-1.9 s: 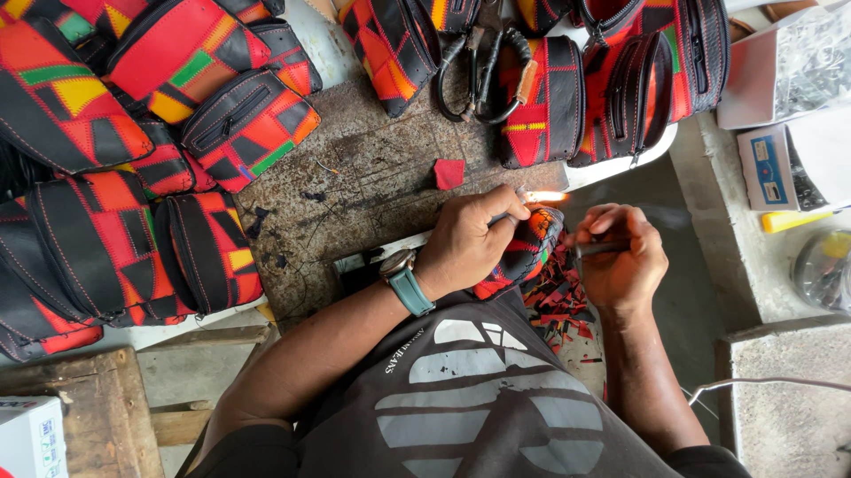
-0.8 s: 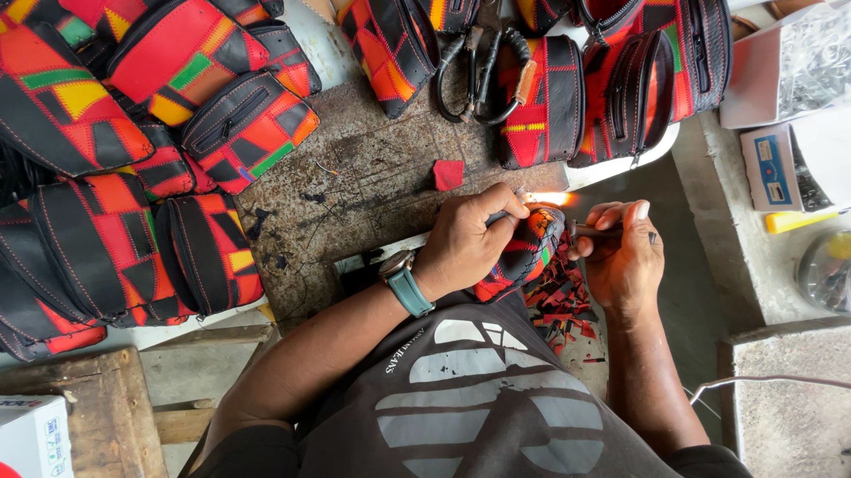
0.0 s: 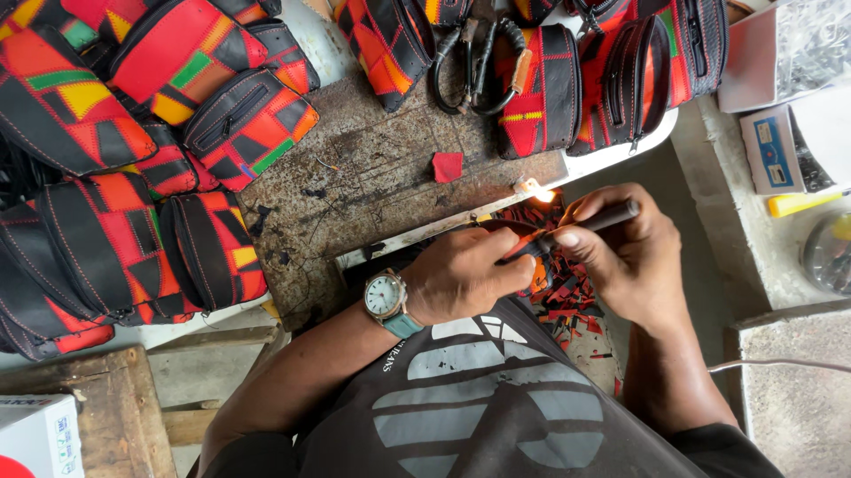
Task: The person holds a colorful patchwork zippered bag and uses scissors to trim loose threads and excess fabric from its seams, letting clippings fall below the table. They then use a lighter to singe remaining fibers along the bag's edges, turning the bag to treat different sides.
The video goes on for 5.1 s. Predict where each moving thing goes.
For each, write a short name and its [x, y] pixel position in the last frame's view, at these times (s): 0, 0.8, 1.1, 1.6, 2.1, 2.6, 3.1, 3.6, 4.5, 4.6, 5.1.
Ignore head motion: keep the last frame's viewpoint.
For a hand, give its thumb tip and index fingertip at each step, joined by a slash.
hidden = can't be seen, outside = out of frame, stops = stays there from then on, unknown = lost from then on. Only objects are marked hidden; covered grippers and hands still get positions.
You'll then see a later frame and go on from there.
patchwork zippered pouch with green and yellow patches: [529, 259] [475, 232] [468, 234] [454, 272] [471, 247] [483, 214] [460, 216] [467, 248] [563, 253] [565, 250] [563, 242]
dark slim thread snips: [592, 222] [557, 225] [629, 206] [620, 205] [534, 208] [521, 218] [510, 227] [534, 237] [625, 224] [626, 220] [613, 208]
left hand: [512, 277]/[523, 266] [484, 270]/[490, 259] [466, 264]/[470, 262] [405, 243]/[415, 224] [413, 215]/[425, 187] [412, 222]/[428, 201] [428, 196]/[421, 186] [406, 201]/[394, 174] [530, 217]/[533, 216] [531, 215]/[536, 212] [532, 209]/[523, 214]
right hand: [565, 233]/[592, 214] [528, 232]/[552, 219] [609, 212]/[633, 197] [591, 212]/[583, 192] [523, 230]/[507, 212] [504, 180]/[476, 185] [466, 247]/[468, 217] [496, 270]/[491, 251] [597, 232]/[594, 227] [598, 229]/[595, 225] [593, 219]/[588, 212]

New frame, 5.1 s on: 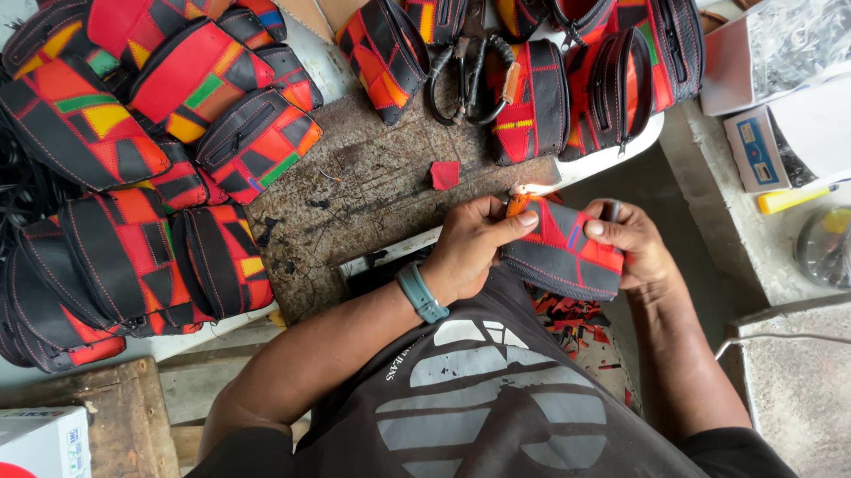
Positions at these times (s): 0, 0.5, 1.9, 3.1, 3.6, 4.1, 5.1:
patchwork zippered pouch with green and yellow patches: [562, 248] [557, 250] [545, 270] [530, 272] [532, 278] [496, 258] [429, 195]
dark slim thread snips: [610, 214] [594, 218] [608, 230] [603, 245] [590, 247] [598, 262] hidden
left hand: [530, 216]/[521, 221] [529, 216]/[521, 223] [516, 244]/[503, 218] [495, 258]/[490, 226] [497, 281]/[512, 241] [484, 244]/[471, 208] [462, 266]/[377, 128]
right hand: [591, 226]/[586, 219] [586, 226]/[576, 221] [574, 246]/[578, 233] [563, 280]/[565, 245] [546, 285]/[551, 254] [555, 314]/[556, 196] [450, 218]/[449, 180]

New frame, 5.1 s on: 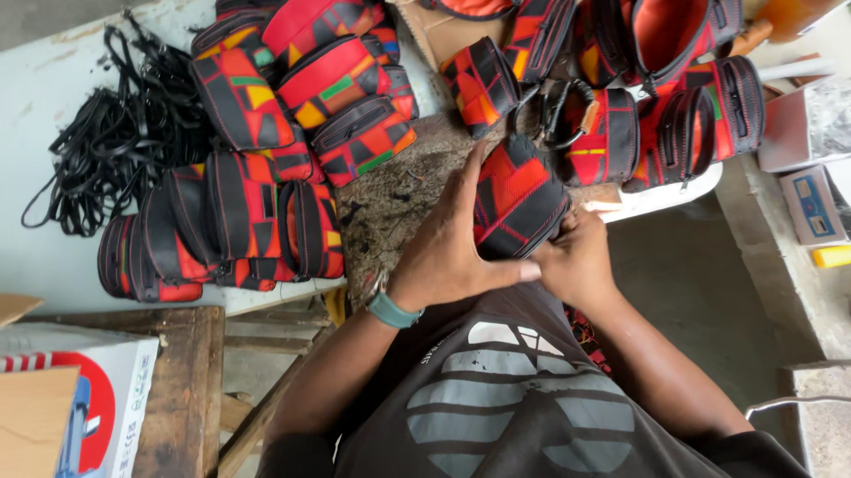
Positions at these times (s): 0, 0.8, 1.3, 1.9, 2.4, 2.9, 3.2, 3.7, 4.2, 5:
patchwork zippered pouch with green and yellow patches: [516, 197] [456, 231] [472, 197] [421, 192] [78, 158] [65, 69] [190, 118] [208, 127] stops
patchwork zippered pouch with orange lining: [672, 37] [672, 37] [672, 37] [672, 37] [672, 37] [672, 37] [672, 37] [672, 37] [631, 278] [544, 313]
dark slim thread snips: hidden [551, 241] [551, 225] [523, 221] [547, 230] [555, 233] [545, 246] [811, 194] [794, 277] [593, 297]
left hand: [533, 265]/[479, 139] [431, 249]/[483, 225] [481, 248]/[460, 158] [386, 195]/[392, 174] [24, 143]/outside outside [170, 72]/[169, 98] [505, 66]/[501, 54] [581, 246]/[592, 238] [542, 297]/[528, 286]
right hand: [517, 232]/[521, 200] [519, 255]/[508, 220] [506, 238]/[520, 186] [491, 239]/[493, 185] [517, 240]/[514, 216] [525, 247]/[524, 220] [511, 260]/[510, 232] [763, 179]/[776, 166] [724, 300]/[727, 248] [565, 313]/[573, 304]

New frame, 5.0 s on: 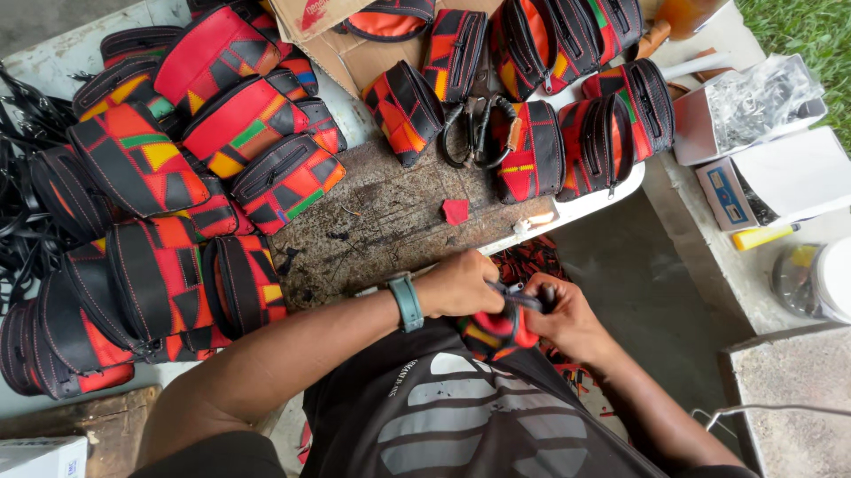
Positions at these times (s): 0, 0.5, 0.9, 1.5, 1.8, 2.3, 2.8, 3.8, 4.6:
patchwork zippered pouch with orange lining: [499, 325] [517, 311] [537, 289] [536, 281] [537, 280] [538, 282] [542, 290] [490, 334] [482, 255]
dark slim thread snips: [545, 297] [570, 296] [586, 282] [595, 265] [594, 260] [585, 250] [584, 258] [544, 308] [568, 266]
left hand: [497, 305]/[482, 297] [507, 295]/[508, 276] [526, 281]/[531, 270] [527, 259]/[526, 245] [524, 263]/[519, 252] [528, 272]/[517, 255] [539, 292]/[527, 272] [459, 328]/[497, 306] [468, 281]/[471, 262]
right hand: [520, 317]/[527, 307] [537, 304]/[549, 294] [548, 277]/[565, 279] [552, 257]/[570, 262] [551, 258]/[568, 260] [544, 256]/[559, 249] [551, 269]/[565, 256] [524, 324]/[521, 316] [536, 319]/[521, 235]

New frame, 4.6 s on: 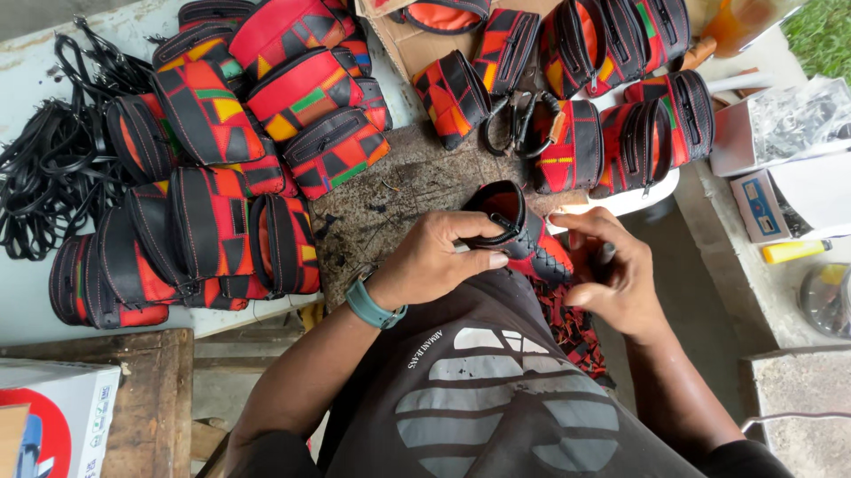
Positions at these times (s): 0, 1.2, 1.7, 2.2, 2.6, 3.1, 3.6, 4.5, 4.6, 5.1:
patchwork zippered pouch with orange lining: [521, 235] [534, 295] [550, 279] [557, 269] [558, 264] [566, 279] [541, 291] [530, 310] [531, 307] [540, 296]
dark slim thread snips: [604, 254] [596, 298] [605, 298] [612, 294] [616, 286] [622, 299] [603, 308] [578, 287] [578, 290] [593, 295]
left hand: [502, 262]/[507, 244] [516, 267]/[528, 268] [540, 254]/[535, 252] [556, 252]/[557, 250] [554, 243]/[557, 247] [546, 269]/[560, 248] [536, 218]/[549, 254] [530, 304]/[519, 296] [515, 305]/[502, 293] [525, 296]/[529, 271]
right hand: [568, 300]/[557, 224] [556, 344]/[574, 250] [558, 317]/[568, 266] [563, 299]/[568, 268] [564, 291]/[569, 262] [564, 316]/[579, 261] [546, 324]/[567, 261] [547, 304]/[553, 293] [551, 307]/[555, 294] [554, 283]/[572, 288]

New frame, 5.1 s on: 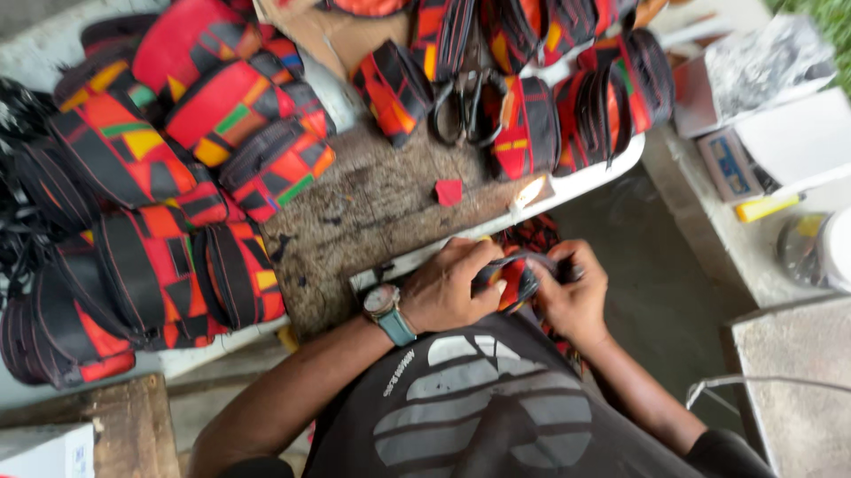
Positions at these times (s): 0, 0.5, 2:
patchwork zippered pouch with orange lining: [515, 281] [524, 270] [530, 264]
dark slim thread snips: [569, 271] [577, 260] [582, 227]
left hand: [497, 286]/[497, 261] [506, 263]/[518, 256] [511, 240]/[512, 224]
right hand: [529, 264]/[548, 267] [540, 248]/[559, 247] [541, 226]/[552, 220]

